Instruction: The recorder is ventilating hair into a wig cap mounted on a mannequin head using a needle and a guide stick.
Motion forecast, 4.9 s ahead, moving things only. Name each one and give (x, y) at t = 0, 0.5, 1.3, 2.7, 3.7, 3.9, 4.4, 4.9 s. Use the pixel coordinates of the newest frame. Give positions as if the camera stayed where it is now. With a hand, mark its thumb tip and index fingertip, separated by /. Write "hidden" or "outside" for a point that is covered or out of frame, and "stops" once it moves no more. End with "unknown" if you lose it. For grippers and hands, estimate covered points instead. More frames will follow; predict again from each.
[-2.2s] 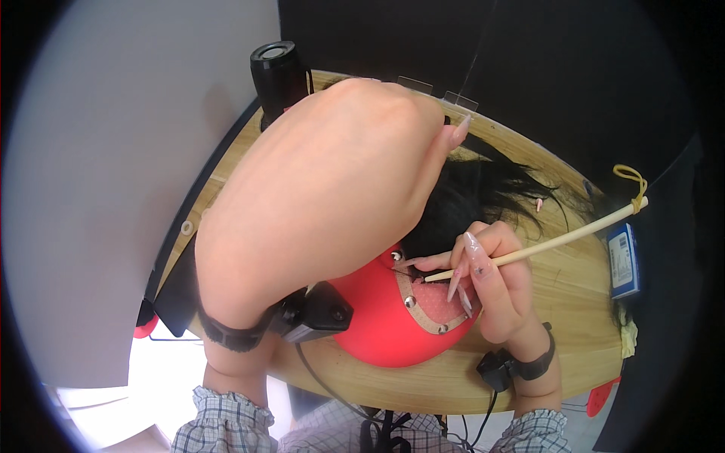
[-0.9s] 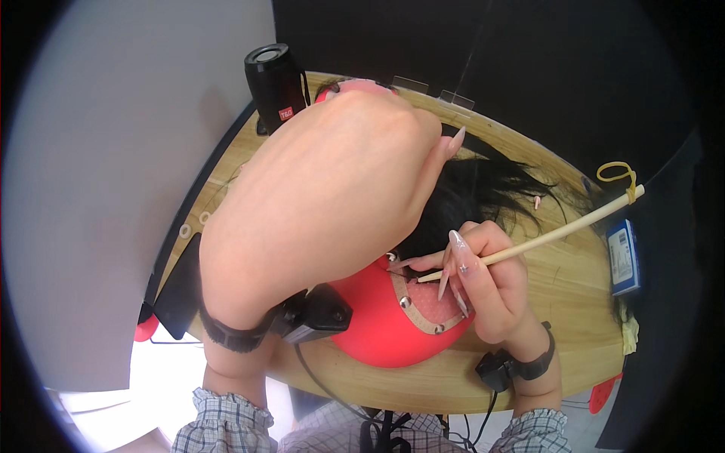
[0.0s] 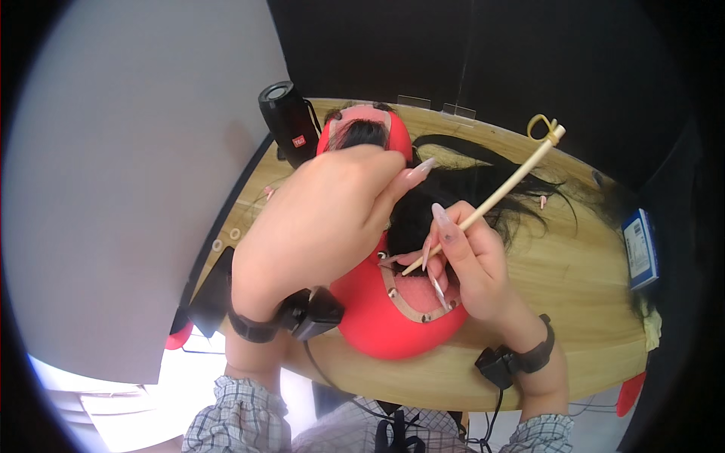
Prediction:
wooden ventilating needle with rubber band: (487, 205) (471, 197) (471, 196) (475, 199) (478, 212) (476, 206) (486, 211) (506, 205)
thin bundle of black hair: hidden (374, 274) (374, 285) (386, 328) (370, 341) (366, 339) (357, 358) (325, 355)
left hand: (407, 182)/(381, 195) (372, 293)/(352, 285) (360, 304)/(351, 299) (392, 337)/(381, 338) (374, 345)/(348, 354) (374, 339)/(349, 351) (364, 327)/(343, 349) (297, 294)/(297, 325)
right hand: (445, 223)/(428, 247) (431, 221)/(418, 237) (436, 215)/(427, 238) (434, 223)/(424, 235) (438, 237)/(418, 248) (433, 230)/(426, 246) (434, 225)/(437, 240) (475, 209)/(446, 220)

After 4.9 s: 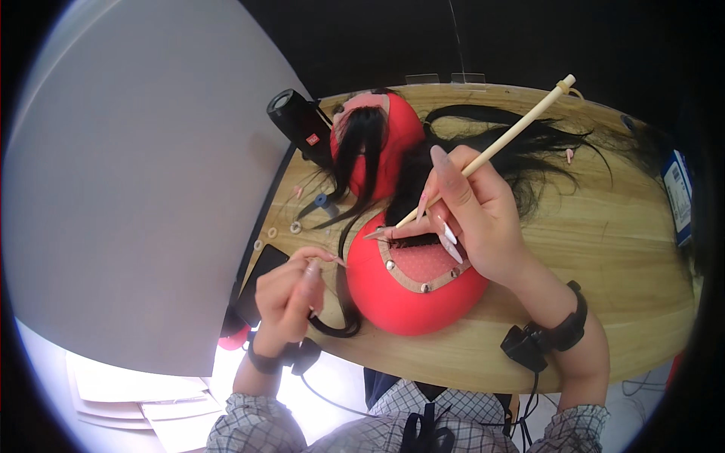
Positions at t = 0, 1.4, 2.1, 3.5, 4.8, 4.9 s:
wooden ventilating needle with rubber band: (486, 156) (655, 101) (586, 147) (640, 103) (487, 187) (485, 190)
thin bundle of black hair: (338, 328) (327, 297) (333, 233) (326, 342) (340, 313) (339, 313)
left hand: (306, 271)/(314, 302) (351, 187)/(369, 232) (319, 122)/(322, 159) (308, 234)/(328, 251) (344, 254)/(348, 280) (346, 256)/(358, 273)
right hand: (448, 167)/(424, 183) (666, 81)/(624, 83) (546, 104)/(539, 101) (630, 60)/(581, 45) (422, 224)/(417, 232) (423, 222)/(417, 229)

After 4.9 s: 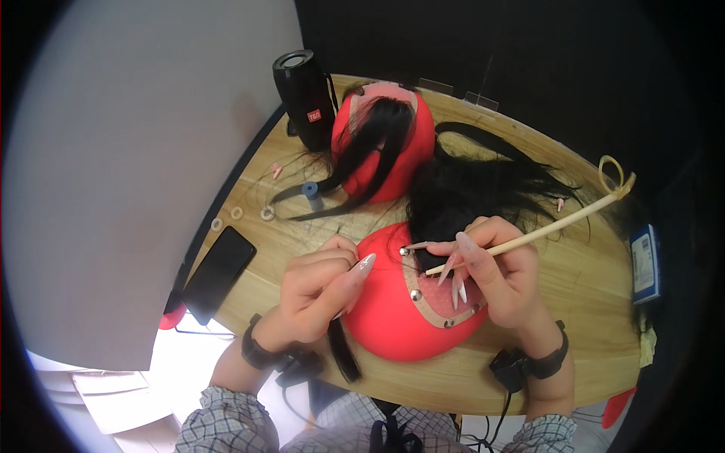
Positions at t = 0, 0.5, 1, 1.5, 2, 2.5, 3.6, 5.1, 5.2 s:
wooden ventilating needle with rubber band: (532, 236) (537, 237) (538, 237) (539, 242) (539, 247) (537, 247) (534, 241) (518, 212) (519, 211)
thin bundle of black hair: (338, 337) (337, 338) (337, 339) (338, 339) (337, 338) (337, 338) (336, 337) (352, 345) (357, 355)
left hand: (355, 272)/(363, 292) (358, 277)/(372, 286) (361, 282)/(372, 289) (362, 282)/(367, 295) (364, 281)/(365, 298) (364, 281)/(367, 295) (364, 283)/(375, 289) (379, 286)/(365, 288) (388, 289)/(377, 291)
right hand: (461, 253)/(447, 256) (465, 251)/(458, 260) (463, 251)/(460, 264) (459, 262)/(452, 264) (461, 260)/(455, 265) (462, 265)/(459, 267) (460, 260)/(453, 262) (466, 235)/(456, 246) (463, 236)/(455, 247)

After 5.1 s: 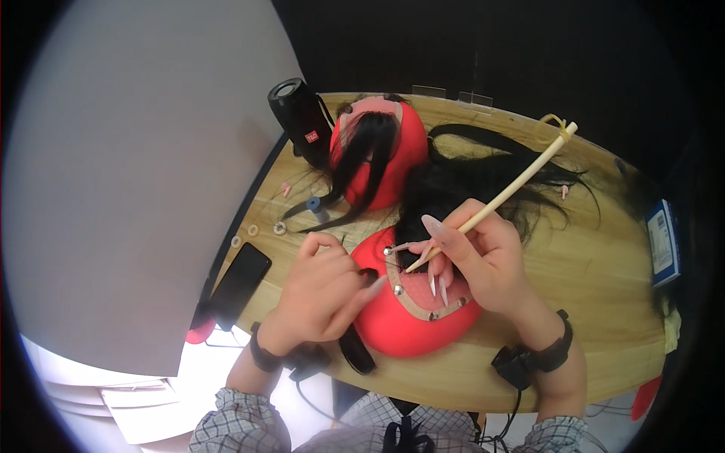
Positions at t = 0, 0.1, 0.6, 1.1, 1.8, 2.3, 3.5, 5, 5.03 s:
wooden ventilating needle with rubber band: (495, 204) (495, 202) (485, 195) (482, 193) (481, 195) (486, 194) (484, 216) (518, 203) (520, 202)
thin bundle of black hair: (349, 340) (353, 349) (360, 348) (361, 357) (368, 370) (368, 368) (377, 383) (350, 361) (350, 364)
left hand: (372, 285)/(359, 287) (380, 287)/(369, 289) (382, 292)/(371, 293) (386, 307)/(364, 319) (400, 324)/(372, 346) (399, 321)/(372, 342) (393, 362)/(364, 365) (337, 295)/(340, 314) (331, 292)/(336, 313)
right hand: (443, 231)/(437, 243) (440, 233)/(436, 244) (443, 221)/(434, 236) (441, 216)/(432, 233) (433, 226)/(424, 233) (435, 223)/(430, 232) (435, 245)/(432, 256) (474, 206)/(475, 233) (478, 205)/(477, 233)

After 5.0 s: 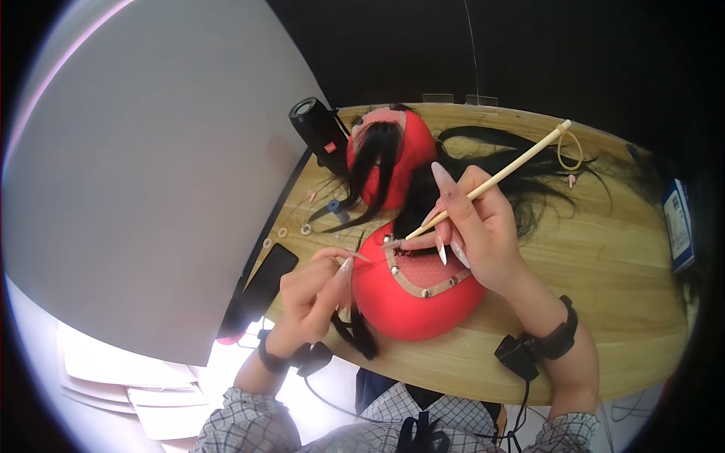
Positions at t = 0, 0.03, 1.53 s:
wooden ventilating needle with rubber band: (489, 183) (491, 182) (595, 49)
thin bundle of black hair: (353, 335) (353, 337) (333, 257)
left hand: (344, 274)/(347, 293) (339, 272)/(343, 292) (373, 196)/(376, 247)
right hand: (447, 189)/(455, 214) (449, 187)/(455, 214) (603, 31)/(556, 24)

